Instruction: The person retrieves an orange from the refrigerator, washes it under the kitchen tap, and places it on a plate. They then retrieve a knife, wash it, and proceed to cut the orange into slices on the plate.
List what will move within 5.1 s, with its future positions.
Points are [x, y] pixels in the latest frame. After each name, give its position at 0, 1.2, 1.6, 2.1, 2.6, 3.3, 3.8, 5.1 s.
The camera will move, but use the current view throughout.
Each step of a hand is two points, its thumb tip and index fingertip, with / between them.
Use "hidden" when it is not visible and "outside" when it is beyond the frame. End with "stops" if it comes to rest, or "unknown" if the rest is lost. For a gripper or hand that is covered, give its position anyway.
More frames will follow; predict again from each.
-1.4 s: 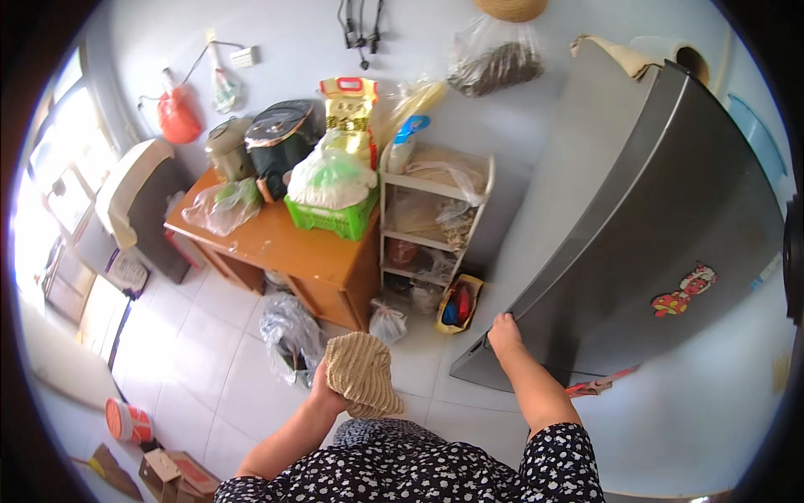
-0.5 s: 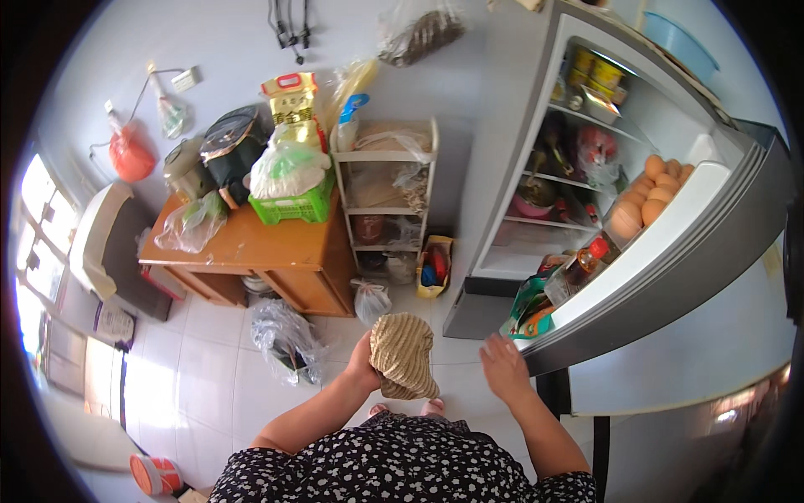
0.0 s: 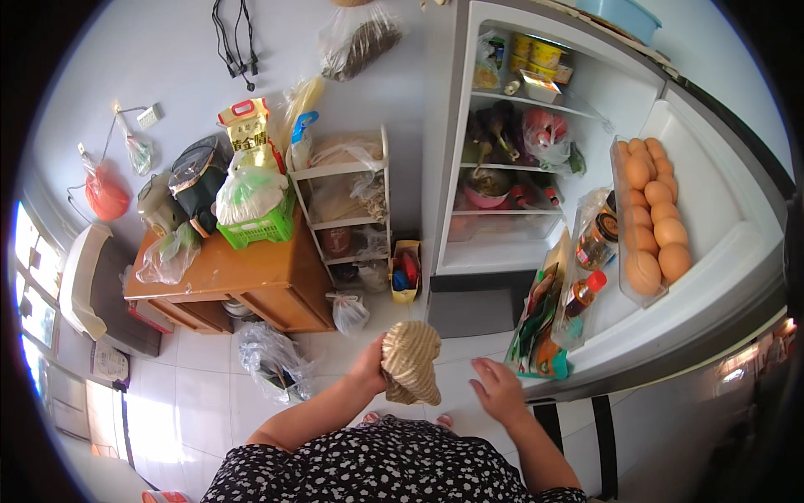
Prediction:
beige striped cloth: [412, 361] [381, 283] [435, 265] [448, 262] [438, 265] [449, 276] [448, 269] [418, 275]
clear plastic crisper drawer: [500, 235] [500, 235] [500, 235] [500, 235] [495, 238] [508, 249] [511, 241] [511, 241]
left hand: [396, 332]/[419, 334] [369, 268]/[377, 259] [430, 251]/[436, 244] [445, 250]/[449, 245] [436, 258]/[440, 248] [455, 265]/[460, 251] [461, 263]/[462, 238] [455, 278]/[456, 265]
right hand: [473, 387]/[477, 363] [470, 274]/[462, 274] [520, 279]/[513, 278] [506, 254]/[494, 259] [518, 237]/[498, 239] [527, 265]/[515, 272] [463, 247]/[463, 240] [478, 255]/[475, 250]

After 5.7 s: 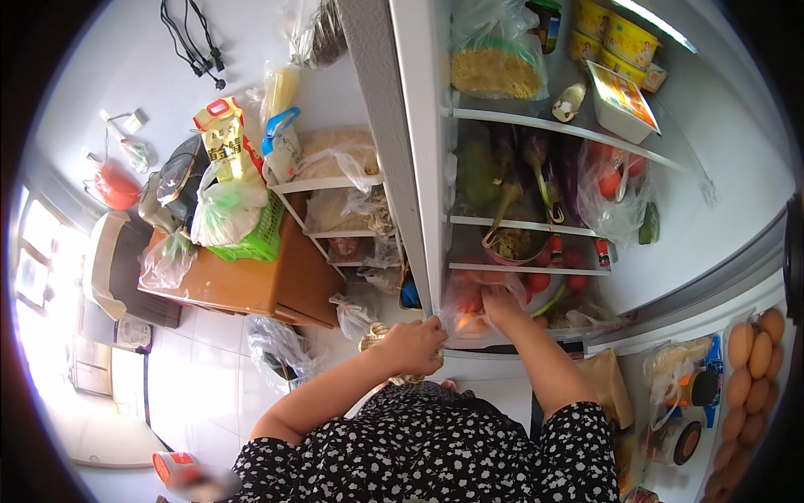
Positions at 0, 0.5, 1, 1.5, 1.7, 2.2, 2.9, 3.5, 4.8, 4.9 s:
beige striped cloth: [392, 350] [390, 357] [395, 357] [400, 356] [400, 354] [406, 350] [404, 351] [405, 356] [450, 389] [450, 386]
clear plastic bag of orange fruit: [480, 302] [476, 302] [483, 301] [475, 306] [473, 306] [483, 304] [483, 302] [476, 310] [506, 300] [506, 300]
round orange fruit: [471, 324] [471, 324] [471, 324] [471, 324] [471, 324] [471, 324] [468, 325] [497, 292] [511, 368] [506, 366]
left hand: [436, 361]/[442, 337] [431, 367]/[435, 343] [436, 367]/[442, 343] [440, 369]/[446, 346] [440, 367]/[446, 344] [441, 366]/[448, 345] [437, 360]/[443, 337] [435, 361]/[447, 333] [476, 382]/[493, 323] [471, 383]/[488, 325]
right hand: [487, 296]/[486, 288] [463, 308]/[465, 301] [493, 308]/[492, 296] [498, 304]/[499, 279] [507, 304]/[500, 282] [491, 313]/[493, 297] [467, 328]/[469, 319] [489, 304]/[495, 276] [484, 376]/[496, 328] [496, 370]/[500, 336]

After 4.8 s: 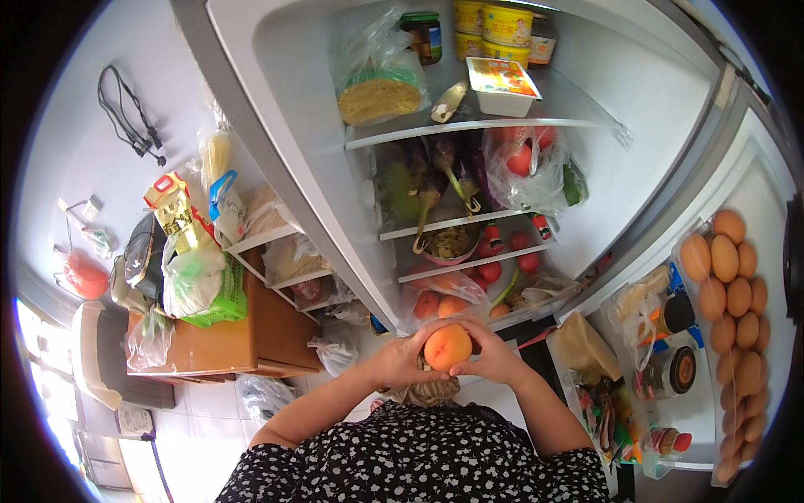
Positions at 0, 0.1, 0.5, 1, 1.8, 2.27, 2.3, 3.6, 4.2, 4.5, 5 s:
grey refrigerator door: [685, 329] [685, 329] [685, 329] [685, 329] [685, 329] [715, 352] [716, 351] [623, 451] [481, 278] [427, 296] [299, 398]
beige striped cloth: [425, 390] [424, 387] [416, 375] [408, 385] [412, 477] outside outside outside outside [307, 483] [249, 495]
clear plastic crisper drawer: [490, 294] [490, 294] [485, 296] [478, 281] [467, 265] [467, 265] [467, 265] [467, 265] hidden hidden hidden
round orange fruit: [447, 347] [446, 349] [429, 340] [412, 349] [409, 454] outside outside outside outside [243, 480] outside
left hand: [446, 378]/[446, 320] [443, 380]/[443, 323] [430, 370]/[426, 318] [417, 379]/[400, 327] [416, 463]/[402, 412] outside/[483, 474] outside/[492, 477] outside [325, 499]/[272, 461] [290, 473]/[236, 446] [224, 498]/[200, 492]
right hand: [452, 370]/[451, 324] [463, 362]/[460, 331] [507, 305]/[491, 318] [501, 260]/[481, 281] [545, 427]/[535, 409] [661, 490]/[679, 478] [667, 491]/[686, 478] [518, 495]/outside [380, 355]/[336, 354] [346, 338]/[315, 327] [253, 496]/[240, 479]

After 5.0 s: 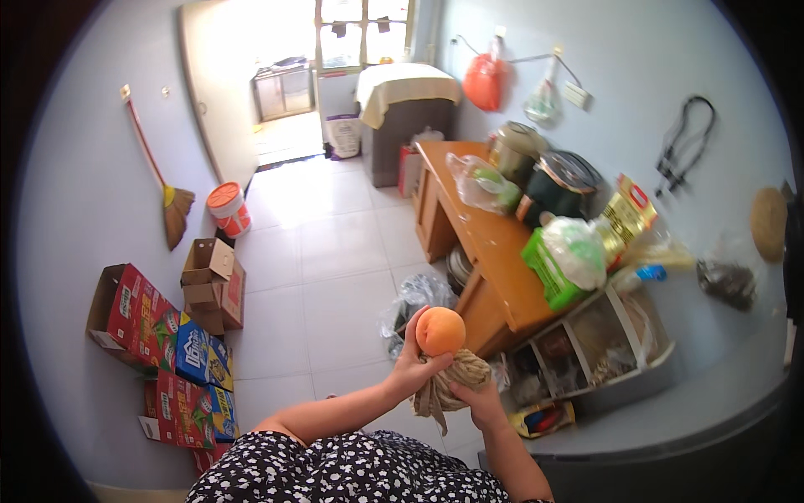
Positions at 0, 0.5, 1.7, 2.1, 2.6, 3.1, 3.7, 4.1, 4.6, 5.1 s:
beige striped cloth: [452, 381] [380, 272] [414, 131] [425, 135] hidden hidden hidden hidden hidden hidden
round orange fruit: [440, 332] [260, 237] [288, 123] [304, 110] [307, 93] [281, 93] [285, 81] [287, 76] [302, 67] [325, 62]
left hand: [450, 356]/[425, 307] [259, 246]/[258, 229] [287, 122]/[289, 124] [303, 107]/[306, 111] [306, 91]/[306, 95] [281, 90]/[281, 95] [286, 79]/[284, 84] [288, 74]/[287, 78] [302, 65]/[305, 69] [324, 60]/[327, 65]
right hand: [451, 385]/[455, 360] [397, 248]/[394, 248] [416, 116]/[431, 116] [409, 146]/[406, 148] [342, 109]/[344, 114] [299, 96]/[300, 99] [286, 81]/[286, 81] [287, 76]/[289, 77] [304, 67]/[306, 68] [339, 62]/[339, 64]

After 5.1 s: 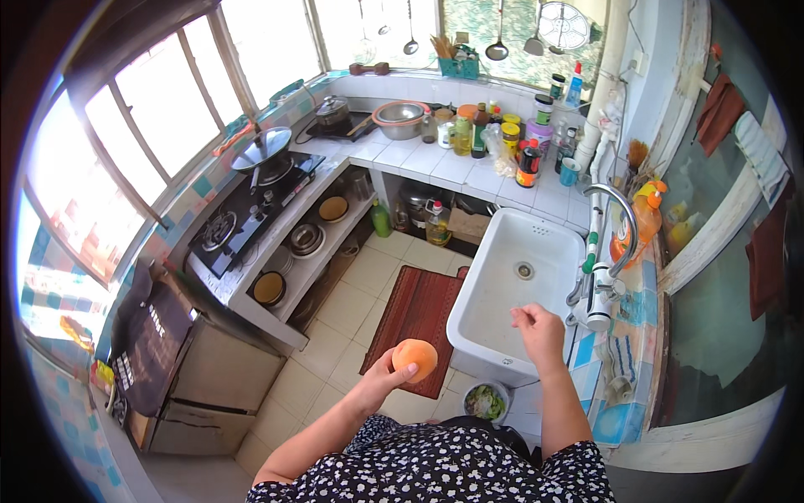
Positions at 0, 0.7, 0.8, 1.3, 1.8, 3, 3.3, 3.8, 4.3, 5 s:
round orange fruit: [415, 360] [488, 243] [510, 238] [562, 228] [558, 229] [558, 224] [562, 239] [551, 234] [558, 228] [554, 232]
chrome faucet handle: [590, 322] [619, 303] [620, 304] [618, 294] stops
left hand: [419, 365]/[417, 349] [488, 246]/[497, 239] [510, 243]/[518, 234] [558, 237]/[568, 220] [567, 216]/[559, 239] [571, 221]/[554, 234] [562, 232]/[564, 237] [566, 227]/[557, 244] [568, 216]/[562, 232] [571, 218]/[566, 238]
right hand: [517, 313]/[520, 317] [606, 305]/[624, 300] [607, 311]/[623, 301] [589, 300]/[601, 286] [556, 218]/[566, 224] [563, 213]/[570, 221] [577, 248]/[572, 243] [559, 223]/[562, 228] [570, 228]/[570, 230] [570, 233]/[572, 233]

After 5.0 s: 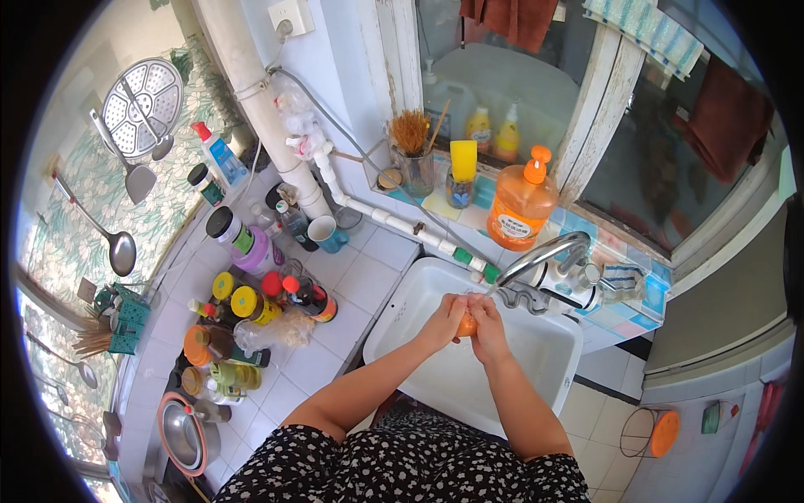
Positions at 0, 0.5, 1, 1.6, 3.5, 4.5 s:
round orange fruit: [465, 322] [467, 316] [468, 311] [476, 318] [475, 319] [480, 307]
left hand: [460, 295]/[463, 301] [464, 297]/[467, 306] [460, 282]/[459, 298] [467, 287]/[475, 314] [469, 298]/[488, 319] [476, 302]/[466, 292]
right hand: [475, 300]/[469, 295] [478, 298]/[472, 299] [467, 302]/[469, 294] [473, 306]/[477, 297] [485, 290]/[473, 297] [500, 285]/[485, 287]

